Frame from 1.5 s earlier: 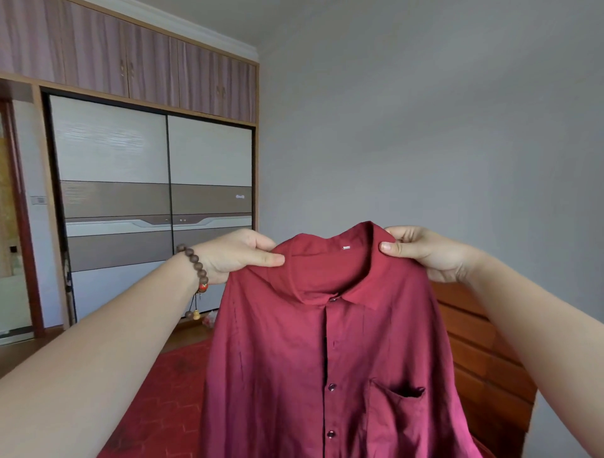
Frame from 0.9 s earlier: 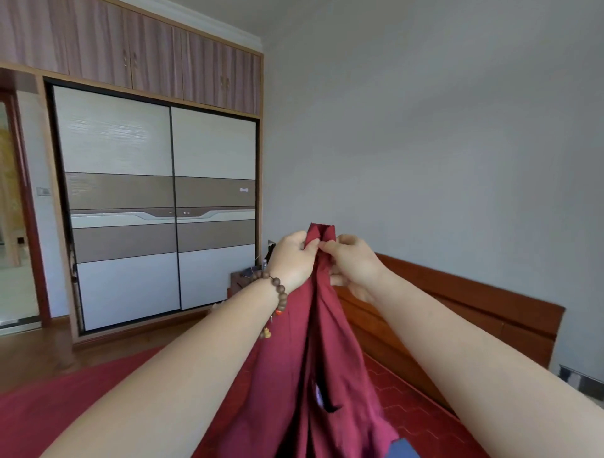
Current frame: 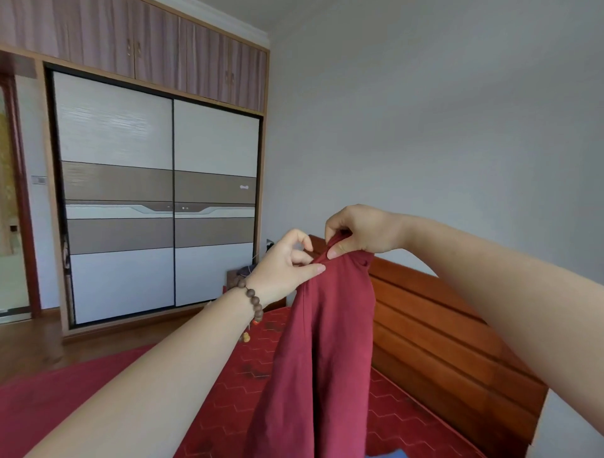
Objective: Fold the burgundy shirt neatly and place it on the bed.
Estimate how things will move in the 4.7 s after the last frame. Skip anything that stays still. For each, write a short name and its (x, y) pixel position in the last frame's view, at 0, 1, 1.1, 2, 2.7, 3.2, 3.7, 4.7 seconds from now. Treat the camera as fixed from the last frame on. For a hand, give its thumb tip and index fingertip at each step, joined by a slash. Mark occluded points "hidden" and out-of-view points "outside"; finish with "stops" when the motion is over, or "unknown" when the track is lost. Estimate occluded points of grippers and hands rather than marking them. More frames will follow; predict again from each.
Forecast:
burgundy shirt: (321, 354) (327, 346) (327, 346) (317, 359) (325, 355) (305, 378) (305, 403) (321, 384)
left hand: (323, 266)/(313, 254) (311, 285)/(302, 291) (309, 282)/(302, 281) (291, 289)/(286, 292) (285, 278)/(284, 286) (268, 316)/(265, 314) (283, 372)/(267, 385) (199, 343)/(187, 349)
right hand: (326, 255)/(330, 248) (357, 234)/(351, 233) (364, 238)/(356, 236) (369, 235)/(364, 237) (372, 238)/(371, 237) (337, 250)/(329, 240) (319, 261)/(315, 259) (388, 251)/(386, 249)

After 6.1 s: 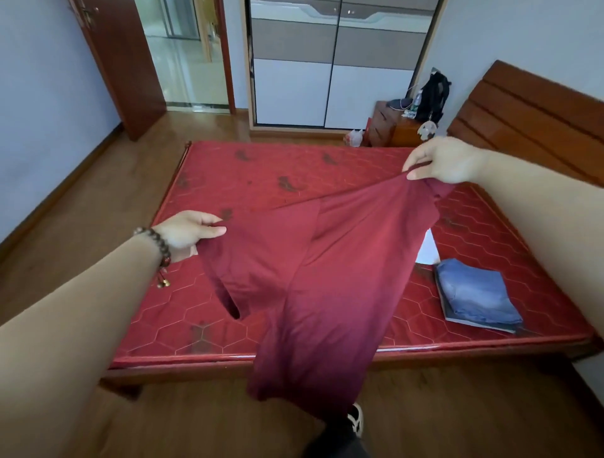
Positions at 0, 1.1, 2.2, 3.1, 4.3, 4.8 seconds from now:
burgundy shirt: (326, 279) (294, 271) (292, 273) (293, 279) (295, 287) (295, 287)
left hand: (226, 232)/(232, 231) (236, 235)/(236, 236) (270, 228)/(264, 232) (284, 241)/(282, 237) (288, 339)/(280, 324) (261, 307)/(251, 293)
right hand: (407, 181)/(402, 178) (315, 208)/(317, 208) (284, 227)/(291, 223) (293, 242)/(293, 234) (311, 333)/(314, 319) (289, 305)/(289, 290)

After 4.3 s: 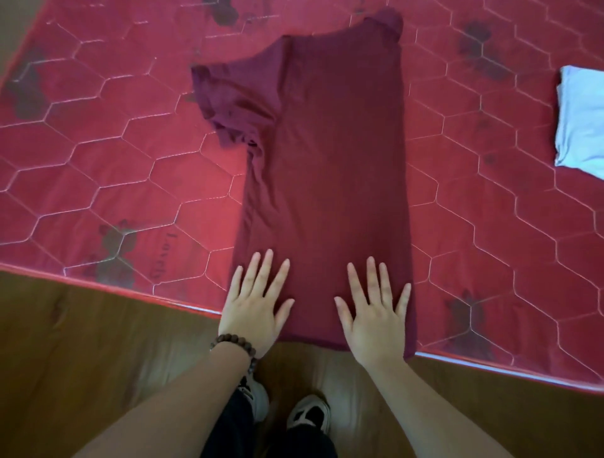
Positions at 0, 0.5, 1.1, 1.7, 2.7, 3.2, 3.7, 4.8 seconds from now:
burgundy shirt: (326, 189) (326, 189) (326, 189) (333, 171) (335, 190) stops
left hand: (289, 298)/(281, 261) (242, 224)/(225, 186) (222, 142)/(231, 121) (239, 117)/(199, 112) (268, 161)/(274, 113) (296, 151)/(295, 126) (307, 147)/(304, 114) (302, 159)/(297, 131)
right hand: (340, 298)/(354, 267) (307, 233)/(313, 197) (227, 124)/(233, 118) (221, 87)/(217, 78) (311, 99)/(331, 91) (333, 97)/(339, 87) (303, 98)/(297, 78) (331, 178)/(344, 155)

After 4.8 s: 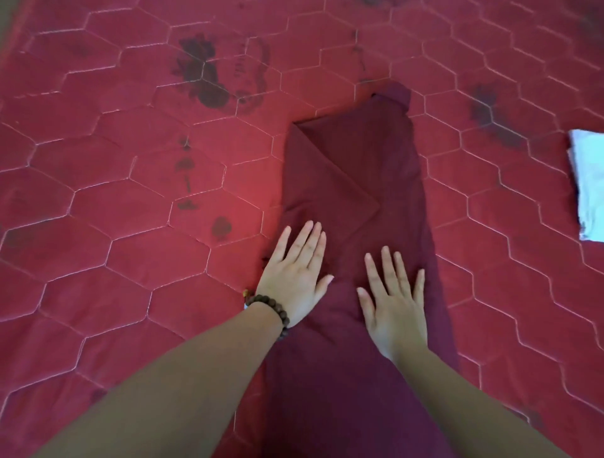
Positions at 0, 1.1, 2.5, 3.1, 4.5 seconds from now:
burgundy shirt: (354, 274) (354, 274) (347, 253) (346, 249) (348, 246)
left hand: (330, 272)/(317, 233) outside/(309, 434) (292, 346)/(279, 325) (277, 296)/(273, 314) (282, 332)/(262, 336)
right hand: (363, 288)/(372, 256) (495, 452)/(468, 416) (423, 326)/(422, 314) (446, 279)/(432, 295) (435, 340)/(443, 344)

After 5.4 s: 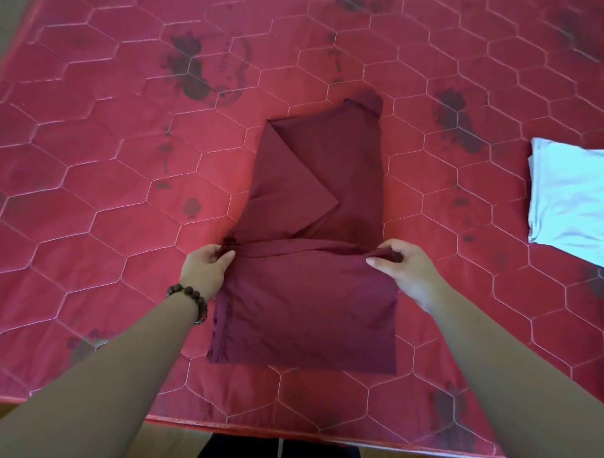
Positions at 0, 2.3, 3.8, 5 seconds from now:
burgundy shirt: (311, 247) (314, 188) (364, 250) (384, 298)
folded white shirt: (569, 198) (569, 198) (569, 198) (583, 208)
left hand: (232, 251)/(233, 252) (249, 150)/(261, 169) (340, 208)/(332, 206) (555, 175)/(536, 182)
right hand: (366, 260)/(370, 258) (381, 163)/(366, 179) (422, 231)/(429, 226) outside

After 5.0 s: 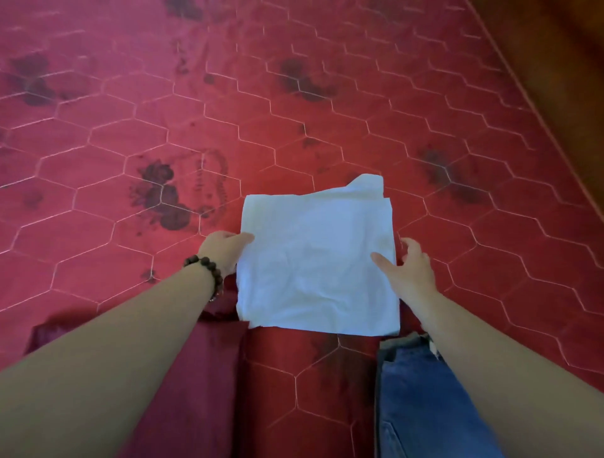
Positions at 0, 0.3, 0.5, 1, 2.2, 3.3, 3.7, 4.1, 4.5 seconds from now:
folded white shirt: (318, 260) (329, 262) (325, 263) outside outside outside outside outside outside
left hand: (256, 237)/(248, 247) (288, 245)/(284, 238) (287, 225)/(287, 211) (2, 357)/(29, 315) outside outside outside outside outside
right hand: (371, 252)/(400, 241) (374, 252)/(371, 253) (382, 245)/(376, 236) (210, 368)/(202, 335) (216, 412)/(253, 407) outside outside stops

